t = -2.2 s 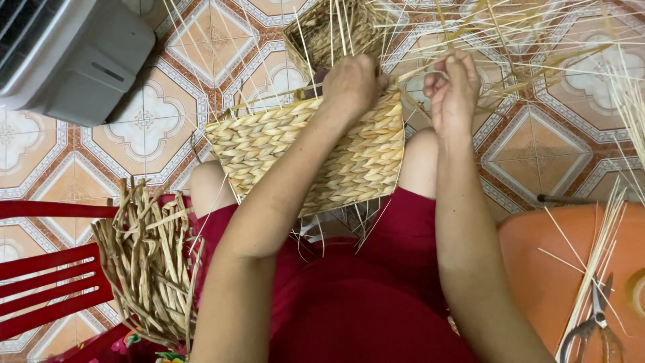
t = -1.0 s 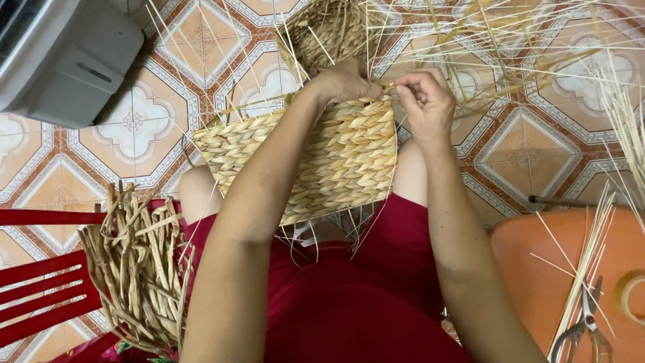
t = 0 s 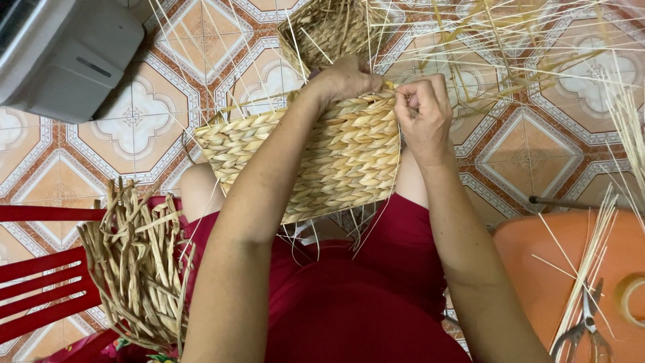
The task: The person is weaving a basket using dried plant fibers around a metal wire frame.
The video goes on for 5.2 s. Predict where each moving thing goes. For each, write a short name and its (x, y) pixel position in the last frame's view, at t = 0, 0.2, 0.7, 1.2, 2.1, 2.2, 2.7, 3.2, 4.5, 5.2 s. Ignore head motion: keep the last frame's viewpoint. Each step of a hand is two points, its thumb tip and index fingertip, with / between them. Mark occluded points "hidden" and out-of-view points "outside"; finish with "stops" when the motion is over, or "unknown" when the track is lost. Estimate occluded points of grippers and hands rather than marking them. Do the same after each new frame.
left hand: (381, 87)/(370, 80) (379, 88)/(369, 84) (357, 77)/(376, 81) (369, 91)/(372, 89) (331, 88)/(341, 75) (340, 65)/(341, 56) (359, 105)/(377, 76) (364, 103)/(373, 88) (375, 86)/(371, 84) (370, 91)/(369, 78)
right hand: (402, 91)/(406, 92) (404, 90)/(408, 92) (387, 89)/(391, 86) (395, 88)/(393, 90) (395, 82)/(392, 77) (393, 87)/(389, 82) (397, 86)/(392, 77) (396, 87)/(383, 86) (394, 88)/(387, 84) (391, 80)/(395, 76)

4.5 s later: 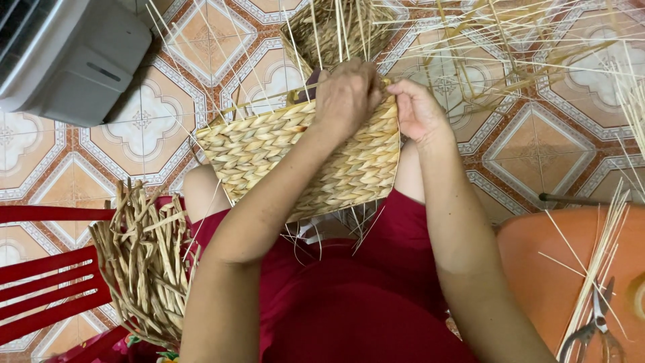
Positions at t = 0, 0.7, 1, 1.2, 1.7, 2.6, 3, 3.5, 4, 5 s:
woven basket on yellow wire frame: (302, 151) (302, 151) (304, 148) (303, 148) (307, 149) (311, 153) (314, 153) (315, 152) (315, 149) (319, 156)
left hand: (372, 86)/(367, 84) (367, 91)/(365, 78) (368, 65)/(369, 66) (362, 86)/(348, 77) (366, 92)/(357, 92) (364, 85)/(360, 90) (372, 87)/(377, 83) (354, 89)/(344, 91) (340, 67)/(342, 63) (241, 169)/(229, 157)
right hand: (391, 87)/(385, 83) (388, 79)/(392, 75) (388, 78)/(391, 71) (400, 67)/(403, 61) (399, 80)/(401, 74) (385, 97)/(390, 97) (378, 102)/(390, 97) (394, 80)/(395, 71) (383, 85)/(379, 73) (398, 101)/(404, 78)

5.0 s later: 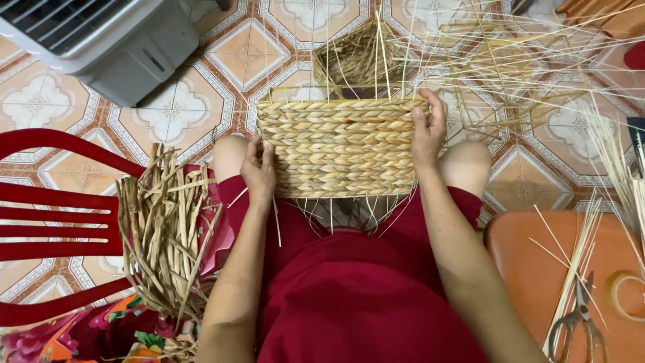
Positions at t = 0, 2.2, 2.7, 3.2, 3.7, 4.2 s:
woven basket on yellow wire frame: (341, 144) (339, 133) (337, 135) (342, 141) (331, 141) (325, 138)
right hand: (415, 108)/(422, 91) (419, 101)/(428, 82) (420, 105)/(428, 86) (420, 112)/(431, 94) (412, 126)/(431, 100) (558, 259)/(562, 250)

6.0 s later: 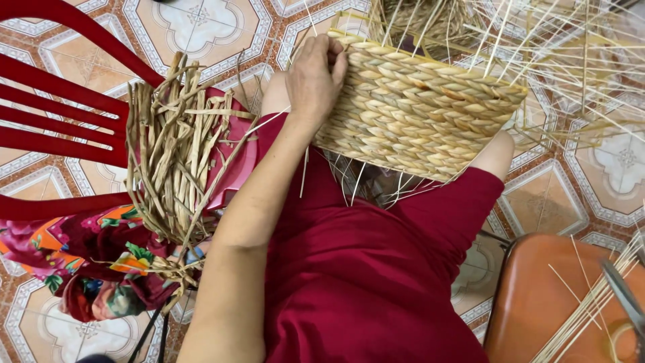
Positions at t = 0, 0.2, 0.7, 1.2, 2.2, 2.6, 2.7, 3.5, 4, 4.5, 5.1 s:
woven basket on yellow wire frame: (413, 111) (416, 109) (406, 115) (406, 121) (432, 102) (440, 100) (449, 85) (435, 63) (381, 168) (377, 167) (402, 130)
metal scissors: (633, 308) (525, 204) (394, 84) (387, 94) (519, 172) (510, 174) (511, 171) (498, 182) (507, 162) (523, 165) (512, 188)
left hand: (344, 54)/(333, 54) (343, 53)/(335, 54) (343, 59)/(334, 58) (340, 61)/(333, 59) (335, 43)/(352, 45) (328, 38)/(346, 43) (317, 27)/(332, 48) (309, 77)/(299, 48) (312, 245)/(322, 219) (239, 185)/(245, 195) (314, 126)/(294, 106)
right hand: (592, 313)/(621, 292) (518, 241)/(548, 205) (411, 118)/(412, 82) (399, 131)/(401, 93) (492, 172)/(510, 164) (488, 172)/(503, 161) (487, 172)/(501, 162) (476, 184)/(485, 174) (486, 169)/(482, 163) (480, 166)/(500, 159) (480, 200)/(509, 181)

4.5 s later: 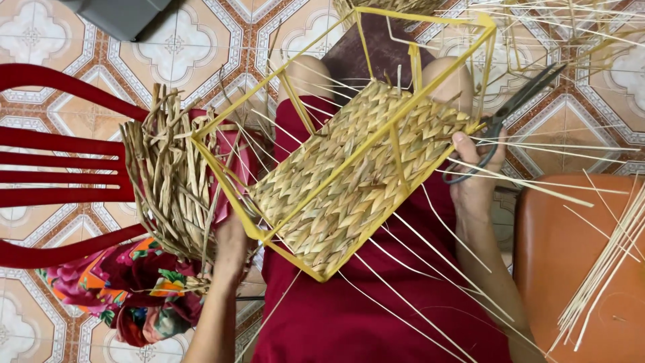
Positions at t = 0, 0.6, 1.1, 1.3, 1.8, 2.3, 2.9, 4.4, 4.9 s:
woven basket on yellow wire frame: (353, 161) (370, 121) (368, 121) (368, 121) (359, 122) (359, 123) (361, 123) (370, 127) (376, 128)
metal scissors: (495, 122) (500, 148) (557, 232) (513, 207) (487, 185) (478, 177) (484, 192) (476, 174) (475, 178)
left hand: (240, 212)/(250, 220) (294, 140)/(275, 127) (257, 133)/(244, 130) (226, 76)/(232, 68) (452, 144)/(438, 136) (468, 132)/(456, 134) (423, 145)/(439, 140) (462, 142)/(456, 139) (465, 132)/(456, 136)
right hand: (458, 135)/(477, 122) (473, 168)/(498, 142) (552, 262)/(566, 230) (521, 247)/(531, 204) (482, 217)/(502, 184) (471, 205)/(489, 179) (485, 220)/(497, 189) (474, 204)/(493, 171) (473, 205)/(484, 175)

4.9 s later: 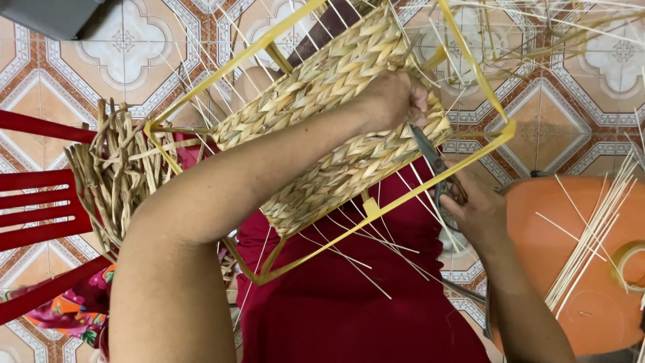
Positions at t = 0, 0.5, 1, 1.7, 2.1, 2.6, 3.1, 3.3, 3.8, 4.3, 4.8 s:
metal scissors: (439, 167) (433, 167) (437, 179) (404, 162) (405, 163) (403, 156) (423, 144) (416, 141) (423, 131) (416, 117) (418, 112)
left hand: (425, 119)/(416, 124) (430, 101)/(425, 111) (387, 136)/(378, 127) (382, 123)/(381, 106) (387, 96)/(378, 97) (354, 129)/(345, 121) (363, 119)/(346, 108) (368, 106)/(354, 103) (347, 63)/(344, 56) (380, 54)/(383, 55) (403, 46)/(398, 50)
right hand: (439, 195)/(448, 164) (435, 199)/(446, 163) (438, 214)/(451, 176) (414, 195)/(415, 159) (413, 193)/(415, 161) (414, 185)/(416, 149) (417, 181)/(434, 141) (416, 172)/(431, 134) (410, 169)/(426, 134) (407, 158)/(433, 115) (407, 153)/(434, 113)

